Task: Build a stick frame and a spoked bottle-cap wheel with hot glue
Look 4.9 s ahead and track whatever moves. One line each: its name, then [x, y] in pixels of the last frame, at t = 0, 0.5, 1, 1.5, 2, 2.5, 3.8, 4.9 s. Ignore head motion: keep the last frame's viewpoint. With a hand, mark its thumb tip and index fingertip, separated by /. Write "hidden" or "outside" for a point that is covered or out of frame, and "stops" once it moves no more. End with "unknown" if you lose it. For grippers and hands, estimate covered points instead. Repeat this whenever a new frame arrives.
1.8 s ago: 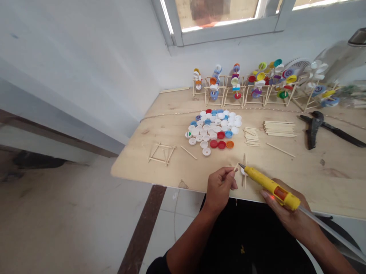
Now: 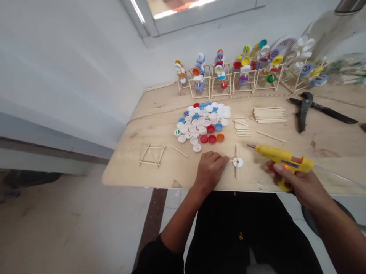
yellow hot glue gun: [284, 158] [283, 159] [282, 159] [283, 159] [278, 159] [257, 157] [252, 159] [283, 164]
right hand: [273, 165]/[268, 166] [271, 167]/[266, 166] [271, 168]/[266, 166] [271, 167]/[266, 166] [266, 167]/[263, 167] [246, 164]/[242, 164] [242, 167]/[239, 164] [271, 170]/[264, 167]

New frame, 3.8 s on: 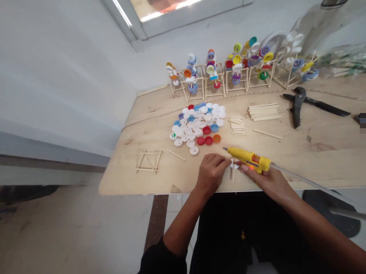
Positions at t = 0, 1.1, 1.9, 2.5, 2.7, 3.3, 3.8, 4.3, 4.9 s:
yellow hot glue gun: [249, 158] [280, 162] [294, 160] [323, 156] [322, 157] [320, 158] stops
white bottle-cap wheel with stick spokes: [234, 165] [235, 164] [235, 164] [253, 162] [249, 156] [247, 164] [241, 158] [260, 167] [261, 165]
short wooden stick: hidden hidden [226, 160] [252, 151] [246, 147] [244, 151] [254, 153] [262, 155] [262, 153]
left hand: [228, 164]/[231, 163] [227, 168]/[233, 163] [231, 176]/[229, 180] [232, 159]/[239, 158] [231, 157]/[235, 149] [232, 166]/[234, 167] [223, 158]/[226, 158] [247, 159]/[252, 162] [263, 173]/[260, 161]
right hand: [240, 168]/[237, 165] [269, 168]/[262, 165] [280, 169]/[272, 164] [305, 163]/[297, 159] [305, 163]/[298, 159] [305, 164]/[298, 160] [304, 165]/[295, 161] stops

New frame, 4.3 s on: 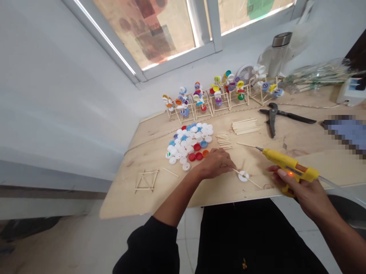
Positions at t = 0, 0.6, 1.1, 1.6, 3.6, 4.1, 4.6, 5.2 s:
yellow hot glue gun: [289, 163] [290, 163] [291, 165] [292, 165] [301, 160] [289, 154] [306, 157] [306, 160]
white bottle-cap wheel with stick spokes: [244, 176] [245, 174] [235, 165] [238, 169] [239, 172] stops
short wooden stick: [244, 164] [245, 163] hidden hidden [250, 171] stops
long wooden stick: [248, 145] [248, 145] [248, 145] [248, 145] [255, 140] [246, 130] [248, 137] [248, 137]
left hand: [232, 169]/[237, 172] [248, 182]/[244, 170] [233, 169]/[235, 162] [236, 173]/[239, 166] [248, 140]/[246, 142] [244, 130]/[244, 133] [213, 147]/[214, 151] [224, 146]/[224, 148]
right hand: [276, 171]/[272, 168] [277, 173]/[273, 168] [278, 172]/[273, 168] [277, 173]/[273, 168] [286, 172]/[282, 168] [285, 165]/[286, 165] [292, 164]/[290, 166] [288, 167]/[288, 164]

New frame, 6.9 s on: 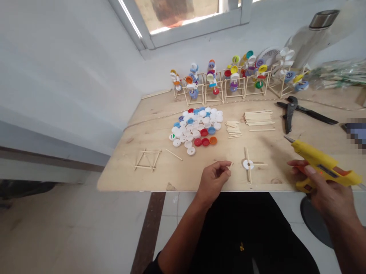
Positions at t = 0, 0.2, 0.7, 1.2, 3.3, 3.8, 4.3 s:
yellow hot glue gun: [323, 162] [318, 171] [287, 180] [274, 183] hidden hidden hidden
short wooden stick: [230, 165] [230, 164] [239, 171] [240, 176] hidden hidden [232, 172]
short wooden stick: hidden hidden [247, 181] [249, 185] [238, 132] [239, 136] [239, 136]
left hand: [232, 172]/[233, 166] [232, 170]/[233, 163] [243, 180]/[242, 176] [245, 181]/[242, 183] [230, 133]/[233, 135] unknown
right hand: [302, 166]/[299, 164] [293, 177]/[290, 174] [267, 188]/[264, 179] [251, 187]/[255, 182] unknown

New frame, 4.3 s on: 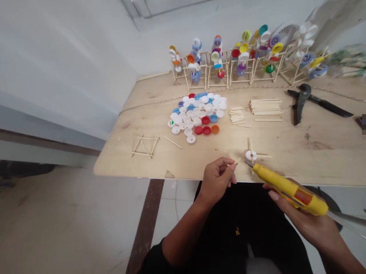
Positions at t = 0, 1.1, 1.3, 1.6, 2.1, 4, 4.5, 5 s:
yellow hot glue gun: hidden [274, 191] [275, 191] [274, 191] [275, 190] [278, 187] [299, 186] [324, 185]

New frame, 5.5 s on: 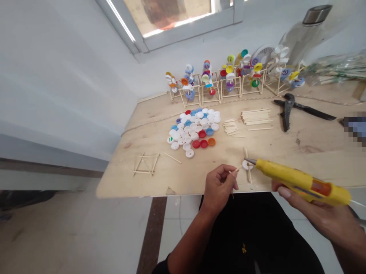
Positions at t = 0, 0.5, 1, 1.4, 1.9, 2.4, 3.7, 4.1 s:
yellow hot glue gun: [300, 182] [294, 173] [290, 173] [290, 173] [290, 173] [289, 173] [304, 169] [298, 163]
white bottle-cap wheel with stick spokes: [248, 164] [248, 164] [248, 164] [248, 164] [248, 164] [248, 164] [249, 164] [234, 153]
short wooden stick: [258, 164] [258, 164] [258, 164] [258, 164] [258, 164] [258, 164] [260, 166] [241, 151]
short wooden stick: [236, 171] [239, 166] [239, 166] [240, 165] [239, 165] [240, 165] [241, 164] hidden
left hand: [238, 172]/[237, 174] [236, 169]/[239, 168] [236, 166]/[239, 165] [237, 166]/[240, 165] [238, 166]/[240, 166] [238, 166]/[241, 167] [241, 168]/[242, 165] [229, 155]/[229, 155]
right hand: [277, 192]/[273, 183] [274, 181]/[274, 179] [272, 179]/[272, 176] [272, 180]/[271, 177] [273, 178]/[272, 176] [273, 178]/[271, 176] [285, 175]/[286, 177] [279, 172]/[280, 172]

